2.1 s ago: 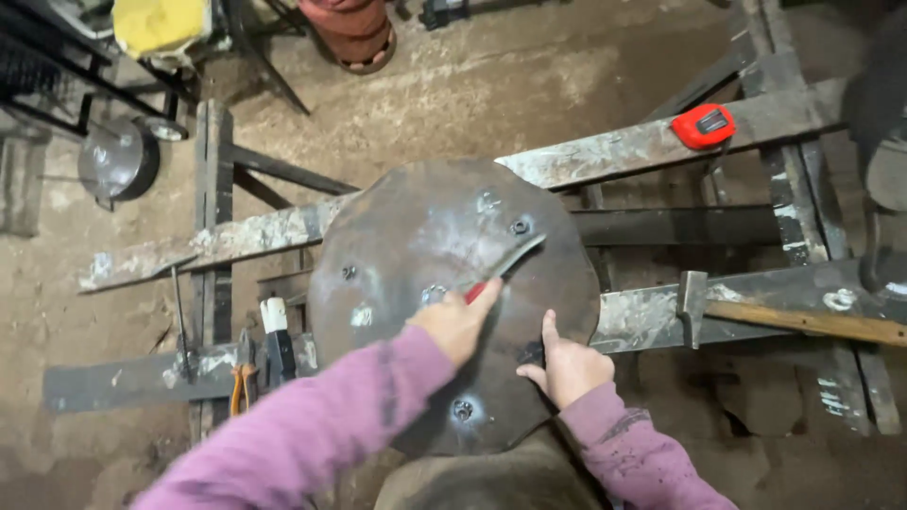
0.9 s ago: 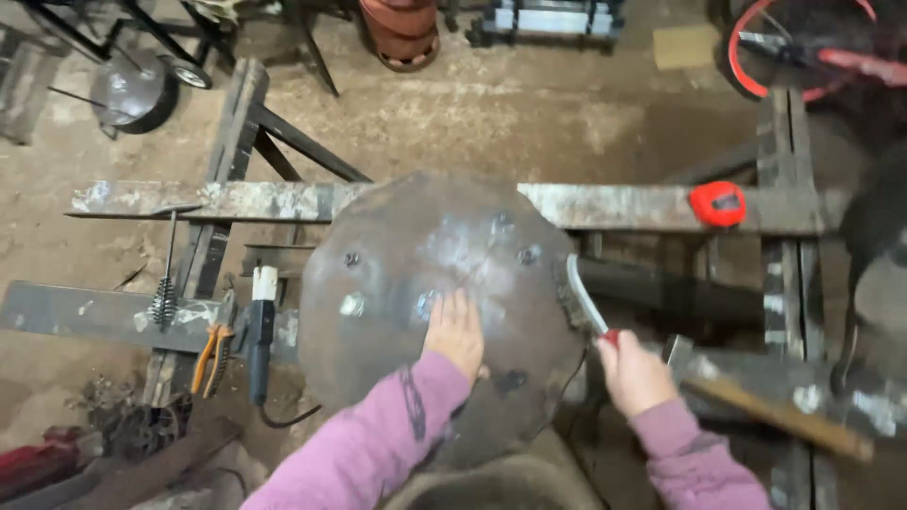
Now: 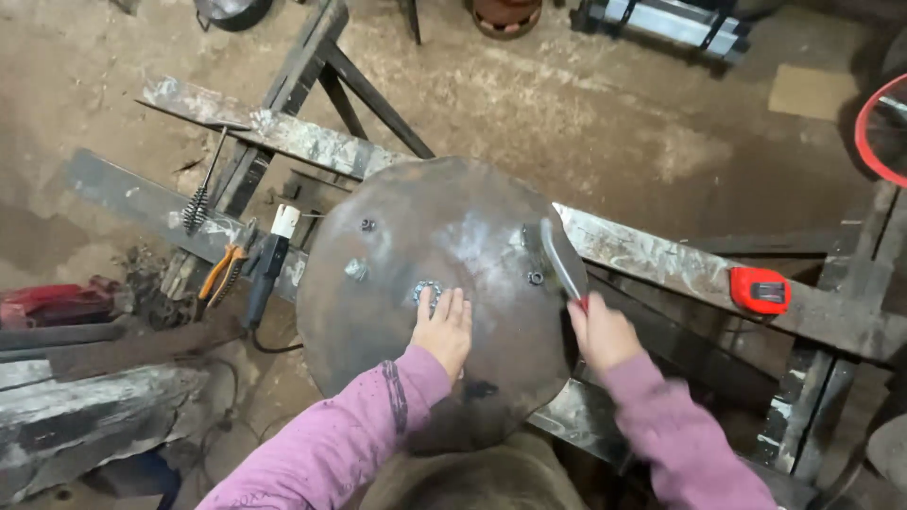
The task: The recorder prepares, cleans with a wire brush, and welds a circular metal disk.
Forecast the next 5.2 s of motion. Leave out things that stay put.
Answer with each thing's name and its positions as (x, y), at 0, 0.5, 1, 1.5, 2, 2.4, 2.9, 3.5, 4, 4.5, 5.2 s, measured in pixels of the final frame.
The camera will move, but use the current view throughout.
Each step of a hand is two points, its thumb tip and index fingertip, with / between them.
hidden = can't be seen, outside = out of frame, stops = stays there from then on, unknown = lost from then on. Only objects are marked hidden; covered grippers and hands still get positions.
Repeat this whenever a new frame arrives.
red-handled wire brush: (563, 269) (543, 401) (428, 352) (517, 409) (474, 394) (483, 349) (453, 352) (445, 381) (347, 397) (370, 372) (371, 356)
left hand: (455, 357)/(464, 296) (406, 359)/(395, 354) (320, 437)/(313, 432) (308, 446)/(298, 435) (312, 450)/(307, 433) (318, 458)/(311, 440) (315, 459)/(313, 436) (315, 460)/(313, 442) (351, 469)/(367, 435) (350, 407)/(347, 398) (342, 378)/(335, 371)
right hand: (571, 307)/(586, 310) (553, 451)/(567, 442) (451, 384)/(475, 383) (528, 460)/(547, 461) (457, 427)/(463, 426) (473, 389)/(460, 401) (465, 395)/(481, 396) (459, 418)/(478, 417) (346, 479)/(357, 437) (445, 394)/(475, 346) (439, 399)/(469, 353)

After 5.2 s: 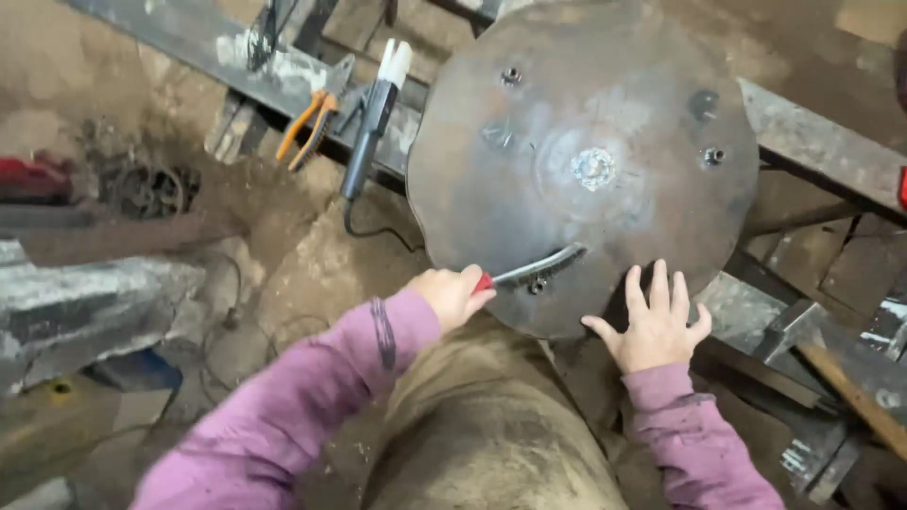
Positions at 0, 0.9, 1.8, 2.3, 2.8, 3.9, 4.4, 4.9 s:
red-handled wire brush: (522, 272) (438, 268) (474, 356) (455, 332) (532, 279) hidden hidden (430, 376)
left hand: (490, 293)/(473, 286) (416, 292)/(401, 282) (451, 380)/(443, 373) (426, 358)/(425, 338) (494, 311)/(501, 310) unknown
right hand: (588, 325)/(636, 277) (599, 323)/(663, 283) (603, 318)/(689, 264) (615, 313)/(686, 253) (619, 313)/(687, 250) unknown

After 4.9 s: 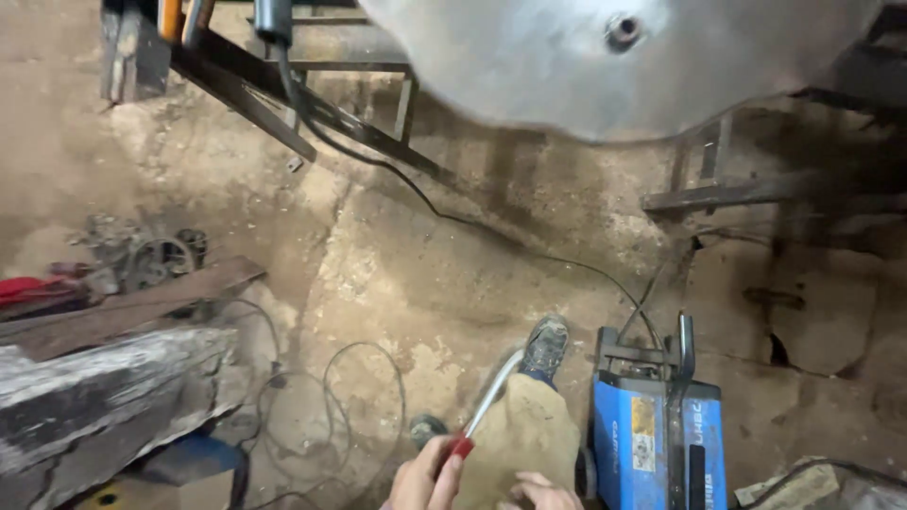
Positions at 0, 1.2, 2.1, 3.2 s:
red-handled wire brush: (482, 408) (593, 264) (659, 354) (682, 312)
left hand: (458, 460)/(459, 438) (559, 428)/(554, 396) (440, 368)/(441, 360) (456, 356)/(475, 306)

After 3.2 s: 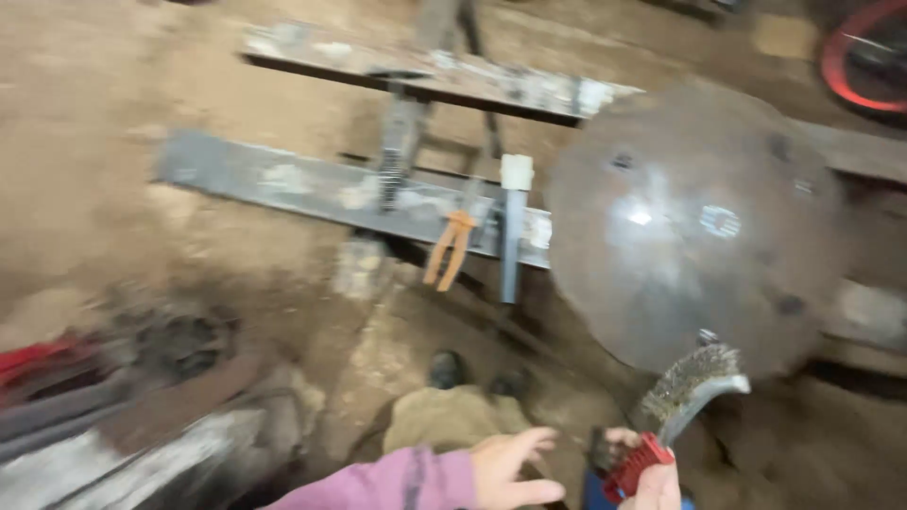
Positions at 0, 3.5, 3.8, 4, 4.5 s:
red-handled wire brush: (677, 418) hidden (345, 251) stops
ground clamp with taped handle: hidden outside outside outside (823, 389)
right hand: (655, 458)/(621, 437) outside outside (816, 465)/(816, 434) (741, 399)/(718, 371)

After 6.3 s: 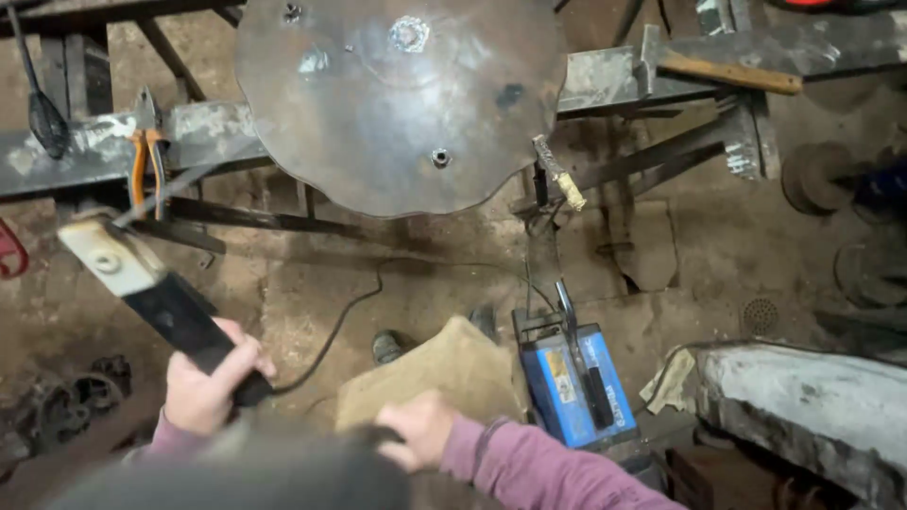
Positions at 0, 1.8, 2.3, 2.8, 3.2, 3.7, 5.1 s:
welding electrode holder with rod: (167, 309) hidden (411, 347) (271, 250) (241, 180) (269, 74) (310, 75)
dark handheld welding shield: (241, 475) hidden hidden (613, 258) (600, 184) (589, 184) (393, 199)
right hand: (378, 450)/(381, 430) (622, 279)/(624, 287) (487, 448)/(477, 434) (521, 353)/(515, 369) (538, 292)/(524, 300) (498, 273)/(486, 277) (333, 315)/(317, 285)

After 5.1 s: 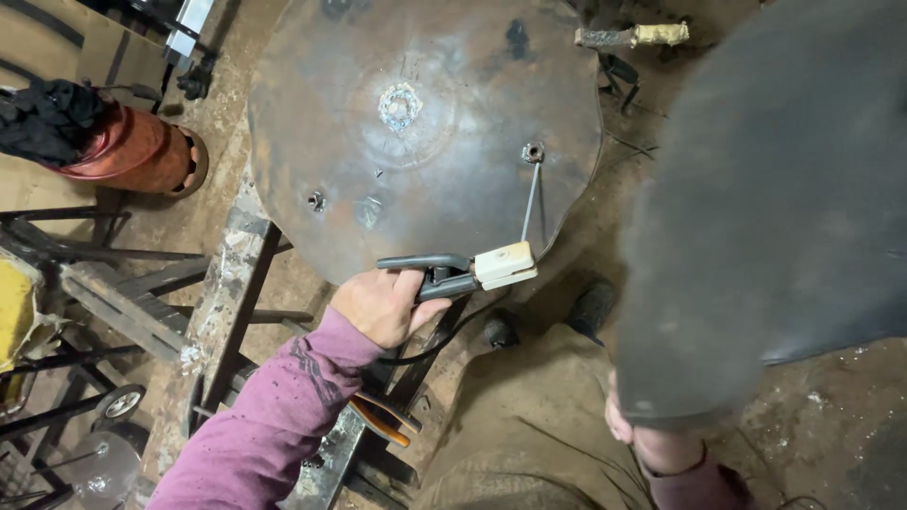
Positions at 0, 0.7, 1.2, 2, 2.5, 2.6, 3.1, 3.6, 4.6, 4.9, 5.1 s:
welding electrode holder with rod: (453, 278) (392, 257) (454, 280) (393, 259) (397, 256) (395, 257) (400, 258) (409, 283) (421, 273) (421, 267) (401, 263)
dark handheld welding shield: (772, 213) (655, 223) (784, 209) (652, 204) (658, 200) (655, 199) (655, 201) (800, 187) (778, 241) (717, 235) (665, 235)
left hand: (443, 303)/(417, 272) (417, 293)/(419, 258) (442, 305)/(421, 267) (432, 293)/(421, 262) (435, 292)/(412, 272) (435, 292)/(411, 276) (434, 291)/(411, 270) (400, 315)/(383, 276) (414, 295)/(397, 263) (415, 291)/(399, 259) (409, 290)/(399, 251)
right hand: (691, 392)/(648, 388) (579, 391)/(580, 376) (644, 366)/(631, 377) (582, 384)/(593, 407) (584, 382)/(584, 392) (582, 380)/(580, 384) (580, 379)/(581, 387) (656, 349)/(647, 352) (690, 421)/(634, 398) (594, 412)/(594, 432) (574, 410)/(571, 418)

